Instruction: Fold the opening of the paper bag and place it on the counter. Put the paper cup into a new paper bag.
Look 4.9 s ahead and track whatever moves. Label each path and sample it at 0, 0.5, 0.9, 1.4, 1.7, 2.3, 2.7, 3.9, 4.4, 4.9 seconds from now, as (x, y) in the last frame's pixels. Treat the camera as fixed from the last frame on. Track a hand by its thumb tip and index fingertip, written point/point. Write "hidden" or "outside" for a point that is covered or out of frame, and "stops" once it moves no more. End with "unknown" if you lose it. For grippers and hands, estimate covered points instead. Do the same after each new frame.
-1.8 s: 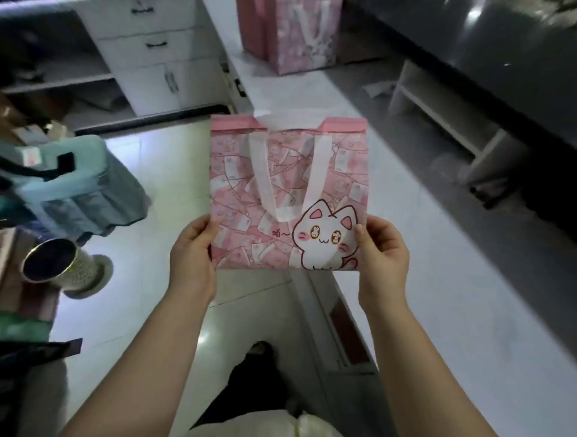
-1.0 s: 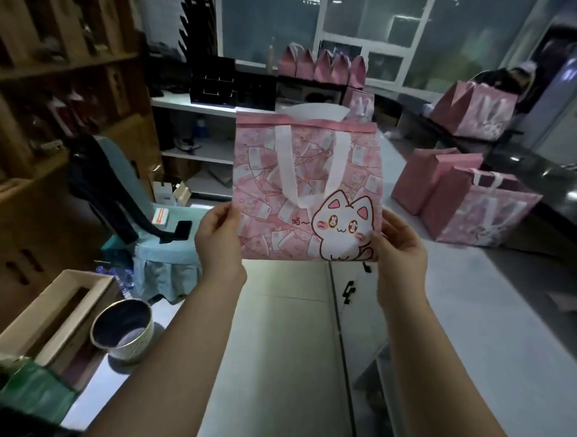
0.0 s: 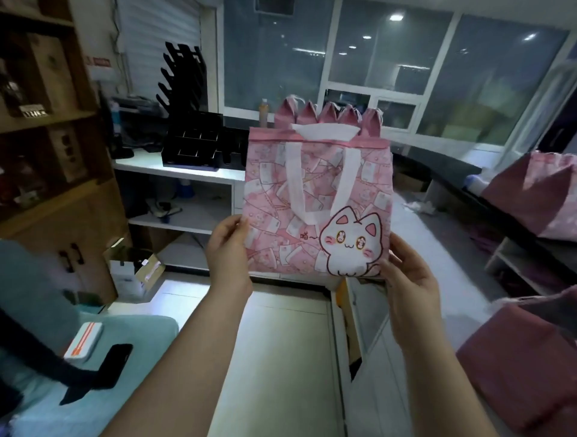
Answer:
pink cat-print bag: (316, 204) (379, 174) (503, 174) outside outside outside outside outside stops
left hand: (245, 218)/(245, 214) (331, 176)/(331, 172) (443, 170)/(445, 167) outside outside (575, 242)/outside (549, 228)/(557, 222) outside outside outside
right hand: (377, 262)/(385, 236) (415, 205)/(419, 199) (555, 198)/(554, 191) outside outside outside outside outside outside outside

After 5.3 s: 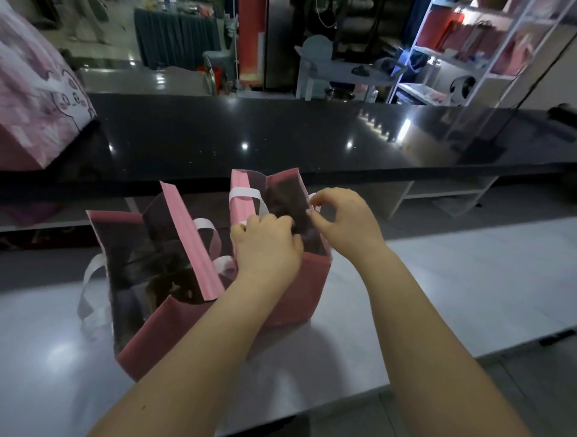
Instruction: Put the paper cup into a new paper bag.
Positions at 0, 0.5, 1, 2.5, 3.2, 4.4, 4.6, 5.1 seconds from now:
pink cat-print bag: (287, 252) (281, 247) (311, 247) (375, 270) (541, 353) outside outside outside
left hand: (294, 227)/(290, 222) (305, 216)/(305, 215) (356, 261)/(307, 244) (321, 291)/(331, 286) (474, 322)/(494, 325) outside outside outside
right hand: (310, 210)/(311, 205) (298, 187)/(296, 165) (333, 184)/(320, 173) (430, 241)/(433, 237) outside outside outside outside

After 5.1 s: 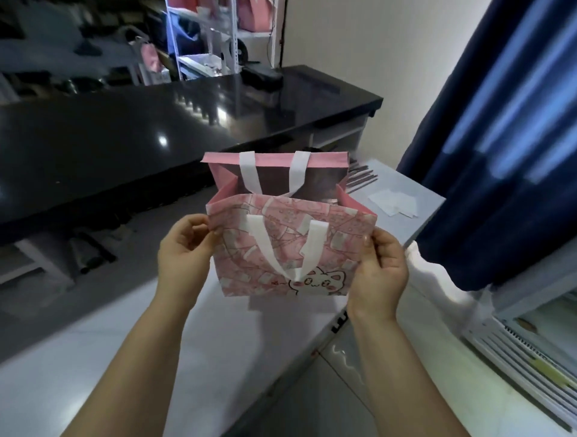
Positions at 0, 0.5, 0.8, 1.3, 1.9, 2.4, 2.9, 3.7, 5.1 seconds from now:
pink cat-print bag: (287, 232) (252, 209) (263, 208) (263, 208) (263, 208) (263, 208) (257, 214) (258, 217) (262, 220)
white paper cup with black lid: (310, 194) (310, 194) (310, 194) (309, 195) (312, 167) (264, 127) (250, 218) (223, 243) (241, 249)
left hand: (219, 228)/(219, 220) (195, 230)/(190, 212) (254, 168)/(247, 148) (325, 176)/(315, 166) (301, 162)/(290, 153) (220, 193)/(214, 173) (251, 244)/(206, 171) (256, 260)/(207, 181) (241, 251)/(207, 187)
right hand: (365, 235)/(365, 229) (306, 197)/(303, 183) (321, 163)/(321, 154) (310, 191)/(312, 172) (313, 172)/(313, 137) (273, 134)/(260, 82) (262, 230)/(227, 194) (233, 254)/(197, 210) (249, 260)/(217, 232)

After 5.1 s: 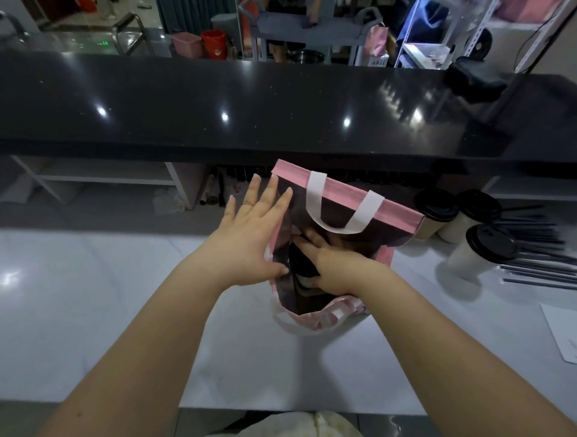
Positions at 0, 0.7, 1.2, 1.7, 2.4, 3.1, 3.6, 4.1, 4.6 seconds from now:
pink cat-print bag: (332, 250) (335, 250) (337, 239) (337, 239) (337, 239) (337, 239) (337, 239) (333, 249) (337, 251)
white paper cup with black lid: (305, 263) (302, 245) (310, 241) (319, 236) stops
white paper cup with black lid: (481, 251) (481, 251) (481, 251) (481, 251) (470, 249) (487, 189) (406, 140) (361, 193) (386, 242)
left hand: (287, 268)/(290, 186) (293, 268)/(291, 191) (321, 218)/(328, 191) (473, 215)/(471, 195) (458, 274)/(458, 249) (459, 182)/(474, 144) (352, 183)/(362, 157) (332, 244)/(353, 189) (327, 277)/(347, 194)
right hand: (303, 279)/(291, 233) (292, 261)/(309, 216) (345, 247)/(334, 207) (503, 235)/(497, 203) (483, 265)/(510, 230) (508, 198)/(539, 143) (420, 151)/(442, 66) (355, 196)/(373, 129) (373, 258)/(393, 208)

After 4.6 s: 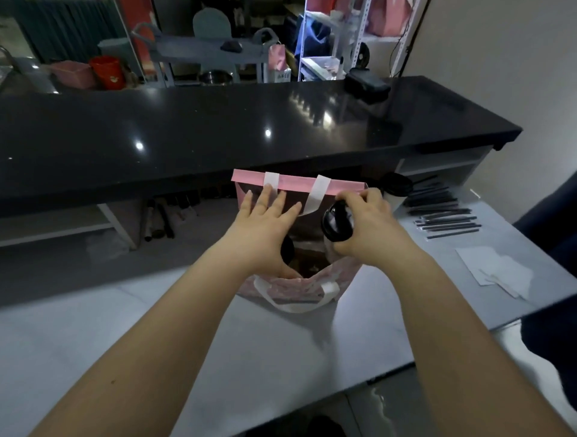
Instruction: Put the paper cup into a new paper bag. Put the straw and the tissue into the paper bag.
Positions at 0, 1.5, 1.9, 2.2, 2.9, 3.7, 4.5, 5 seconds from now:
pink cat-print bag: (302, 248) (291, 252) (297, 254) (300, 239) stops
white paper cup with black lid: (338, 230) (305, 260) (308, 264) (316, 249) stops
bunch of wrapped black straws: (442, 212) (442, 212) (442, 212) (442, 212) (442, 212) (442, 212) (440, 210) (451, 177)
left hand: (301, 272)/(299, 196) (304, 280)/(290, 195) (307, 264)/(293, 195) (303, 233)/(301, 187) (454, 251)/(450, 235) (424, 238)/(422, 234) (422, 218)/(416, 208) (430, 189)/(424, 177)
right hand: (334, 245)/(339, 199) (295, 263)/(306, 226) (297, 269)/(305, 226) (318, 238)/(313, 218) (469, 262)/(468, 247) (450, 230)/(443, 221) (441, 209)/(440, 208) (458, 184)/(462, 183)

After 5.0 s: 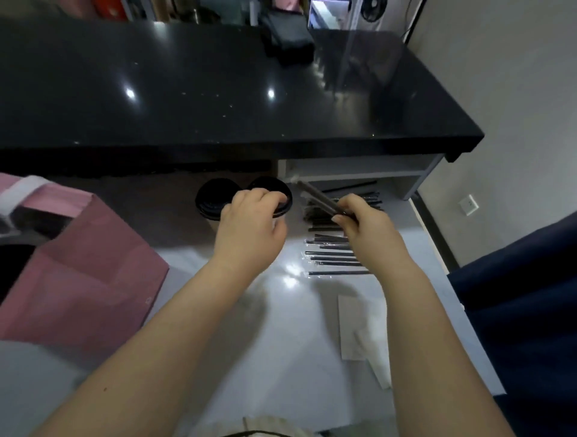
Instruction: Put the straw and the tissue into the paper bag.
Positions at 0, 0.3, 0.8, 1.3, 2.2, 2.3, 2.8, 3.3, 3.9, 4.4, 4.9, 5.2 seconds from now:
bunch of wrapped black straws: (328, 202) (235, 159) (15, 160) outside (18, 291) (18, 291) (18, 291) hidden hidden hidden hidden hidden
white tissue: (376, 347) (376, 347) (376, 347) (376, 347) (376, 347) (376, 347) (376, 347) (376, 347) (377, 347) (371, 336) (359, 323) (355, 323)
left hand: (278, 218)/(280, 197) (199, 182)/(203, 153) outside outside outside outside/(12, 194) (273, 297)/(285, 262) (345, 342)/(360, 315) (349, 351)/(358, 329) (337, 334)/(344, 306) (316, 319)/(326, 287) (325, 323)/(329, 294)
right hand: (335, 214)/(339, 214) (254, 180)/(267, 185) (68, 172)/(76, 174) outside outside (17, 244)/(23, 212) (300, 320)/(305, 295) (410, 371)/(409, 348) (394, 353)/(387, 332) (395, 343)/(389, 342) (367, 316)/(359, 300) (362, 326)/(361, 311)

